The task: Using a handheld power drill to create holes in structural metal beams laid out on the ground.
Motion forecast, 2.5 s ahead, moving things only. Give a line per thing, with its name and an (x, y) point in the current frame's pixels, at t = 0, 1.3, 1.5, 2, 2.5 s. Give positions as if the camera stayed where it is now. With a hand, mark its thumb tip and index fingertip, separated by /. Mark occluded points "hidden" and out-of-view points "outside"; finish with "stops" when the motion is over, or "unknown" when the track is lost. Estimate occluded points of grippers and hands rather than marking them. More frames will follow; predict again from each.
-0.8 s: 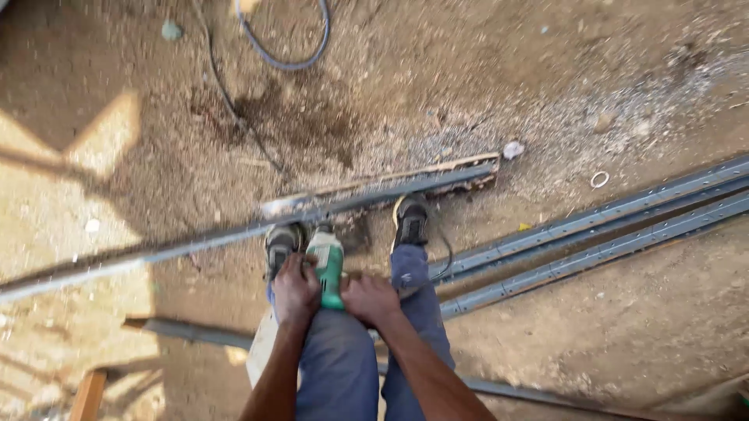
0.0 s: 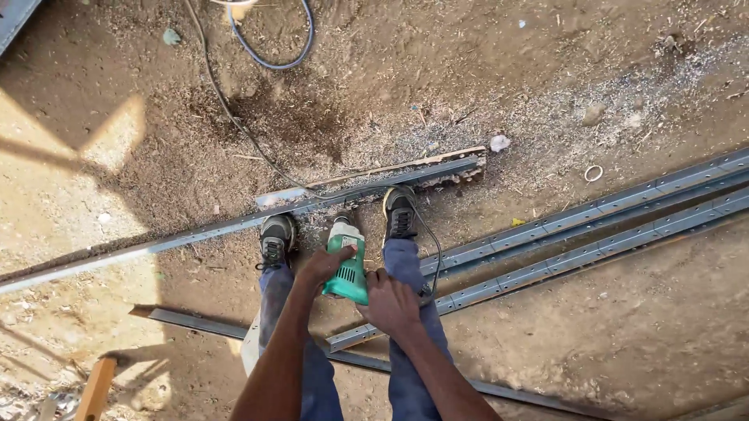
green and silver power drill: (345, 262) (347, 245) (348, 246) (352, 243) (355, 242)
left hand: (368, 247)/(357, 253) (336, 247)/(341, 246) (337, 246)/(342, 245) (345, 243)/(349, 243) (347, 244)/(352, 237)
right hand: (357, 302)/(371, 281) (360, 281)/(365, 270) (362, 279)/(365, 270) (371, 282)/(373, 275) (374, 274)/(373, 267)

